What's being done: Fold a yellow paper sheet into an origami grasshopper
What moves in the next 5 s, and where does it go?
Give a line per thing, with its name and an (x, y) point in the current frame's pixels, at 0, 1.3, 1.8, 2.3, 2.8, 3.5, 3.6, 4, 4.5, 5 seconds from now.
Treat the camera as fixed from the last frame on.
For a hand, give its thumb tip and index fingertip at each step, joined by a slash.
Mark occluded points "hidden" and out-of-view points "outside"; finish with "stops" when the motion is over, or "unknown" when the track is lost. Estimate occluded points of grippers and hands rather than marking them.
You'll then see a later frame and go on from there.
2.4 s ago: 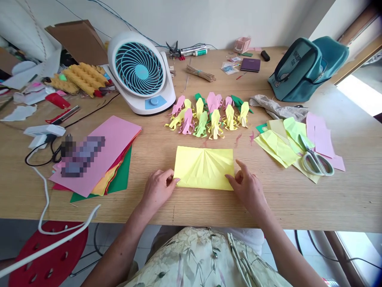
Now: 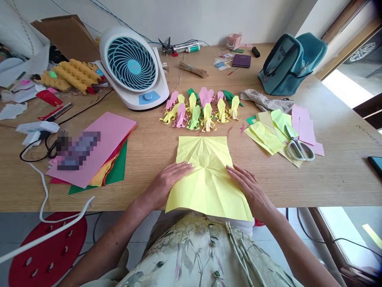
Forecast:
creased yellow paper sheet: (207, 177) (200, 158) (200, 158) (200, 158) (200, 158) stops
left hand: (185, 182)/(196, 169) (176, 165)/(171, 174) (176, 163)/(173, 169) (176, 161)/(171, 166) (176, 161)/(172, 166) (185, 162)/(199, 157) (192, 165)/(199, 157) (211, 178)/(207, 153) unknown
right hand: (234, 191)/(228, 171) (225, 163)/(237, 173) (222, 159)/(227, 167) stops

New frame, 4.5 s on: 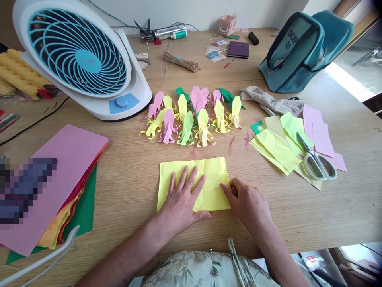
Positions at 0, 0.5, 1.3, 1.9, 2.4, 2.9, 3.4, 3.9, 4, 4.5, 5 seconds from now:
creased yellow paper sheet: (194, 185) (194, 185) (194, 185) (195, 185) (196, 186) (201, 195) (212, 196) stops
right hand: (224, 186)/(232, 196) (226, 187)/(232, 196) (227, 188)/(232, 197) (227, 189)/(233, 197) (227, 189)/(232, 197) (231, 184)/(236, 172) (234, 174)/(231, 173) (238, 169)/(232, 174) stops

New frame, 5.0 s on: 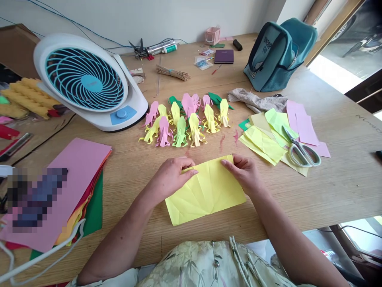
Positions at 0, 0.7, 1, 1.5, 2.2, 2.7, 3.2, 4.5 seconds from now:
creased yellow paper sheet: (205, 189) (199, 197) (197, 199) (195, 199) (199, 196) stops
left hand: (198, 171)/(194, 176) (195, 171)/(187, 175) (193, 171)/(189, 176) (190, 172)/(193, 176) (182, 182)/(180, 178) (172, 183)/(165, 189) (172, 184)/(168, 187) (195, 195)/(201, 180)
right hand: (221, 162)/(221, 167) (215, 161)/(226, 169) (214, 166)/(224, 174) (204, 184)/(193, 178) (209, 188)/(194, 177) (211, 190)/(194, 177) (209, 190)/(193, 178) (205, 189)/(194, 182)

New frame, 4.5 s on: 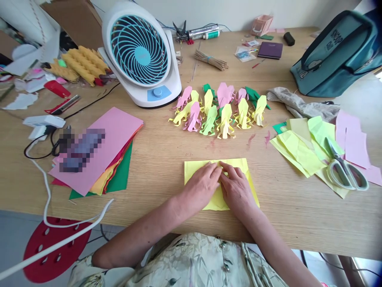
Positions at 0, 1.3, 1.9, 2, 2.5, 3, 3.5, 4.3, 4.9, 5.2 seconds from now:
left hand: (214, 183)/(221, 171) (226, 201)/(225, 172) (227, 202)/(226, 172) (227, 202)/(226, 172) (229, 206)/(225, 171) (228, 203)/(224, 171) (223, 194)/(225, 170) (218, 187)/(224, 170) (224, 194)/(224, 170) (220, 192)/(224, 169)
right hand: (224, 181)/(213, 172) (240, 162)/(242, 160) (240, 162)/(240, 162) (240, 162)/(240, 160) (240, 162)/(241, 160) (240, 162)/(240, 158) (240, 187)/(230, 171) (214, 226)/(217, 199) (242, 224)/(254, 196) (212, 183)/(216, 163)

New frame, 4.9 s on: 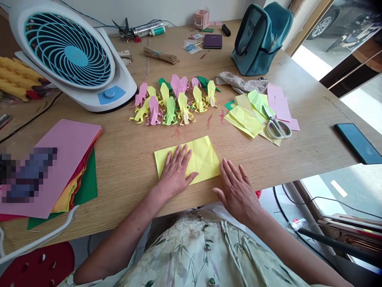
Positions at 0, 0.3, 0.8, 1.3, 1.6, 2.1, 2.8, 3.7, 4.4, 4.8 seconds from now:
left hand: (196, 172)/(191, 152) (193, 172)/(191, 151) (194, 170)/(190, 150) (194, 168)/(190, 150) (194, 169)/(189, 150) (177, 172)/(173, 154) (174, 171)/(174, 156) unknown
right hand: (211, 188)/(216, 164) (179, 164)/(181, 147) (191, 160)/(190, 145) (192, 159)/(190, 146) (192, 159)/(190, 146) (192, 159)/(190, 145) (175, 159)/(172, 142) (223, 142)/(223, 123) (188, 153)/(185, 140) (189, 152)/(186, 139)

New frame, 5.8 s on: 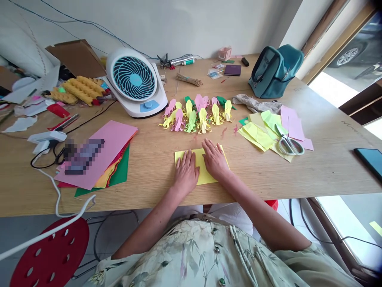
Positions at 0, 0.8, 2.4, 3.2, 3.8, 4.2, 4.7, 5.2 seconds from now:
creased yellow paper sheet: (202, 166) (204, 165) (202, 167) (192, 176) (188, 173) stops
scissors with white and green handles: (287, 142) (287, 142) (284, 141) (307, 145) (234, 220) (233, 224) (232, 218) (230, 221)
left hand: (197, 166)/(195, 153) (191, 165)/(187, 152) (186, 192)/(189, 175) (189, 213)/(193, 188) (205, 203)/(195, 177) (206, 189)/(196, 174) (205, 175)/(197, 170) (211, 172)/(201, 158)
right hand: (203, 155)/(200, 144) (212, 160)/(215, 148) (278, 149)/(277, 143) (305, 155)/(302, 152) (241, 220)/(224, 229) (240, 221)/(224, 238) (240, 215)/(223, 231) (237, 217)/(221, 232)

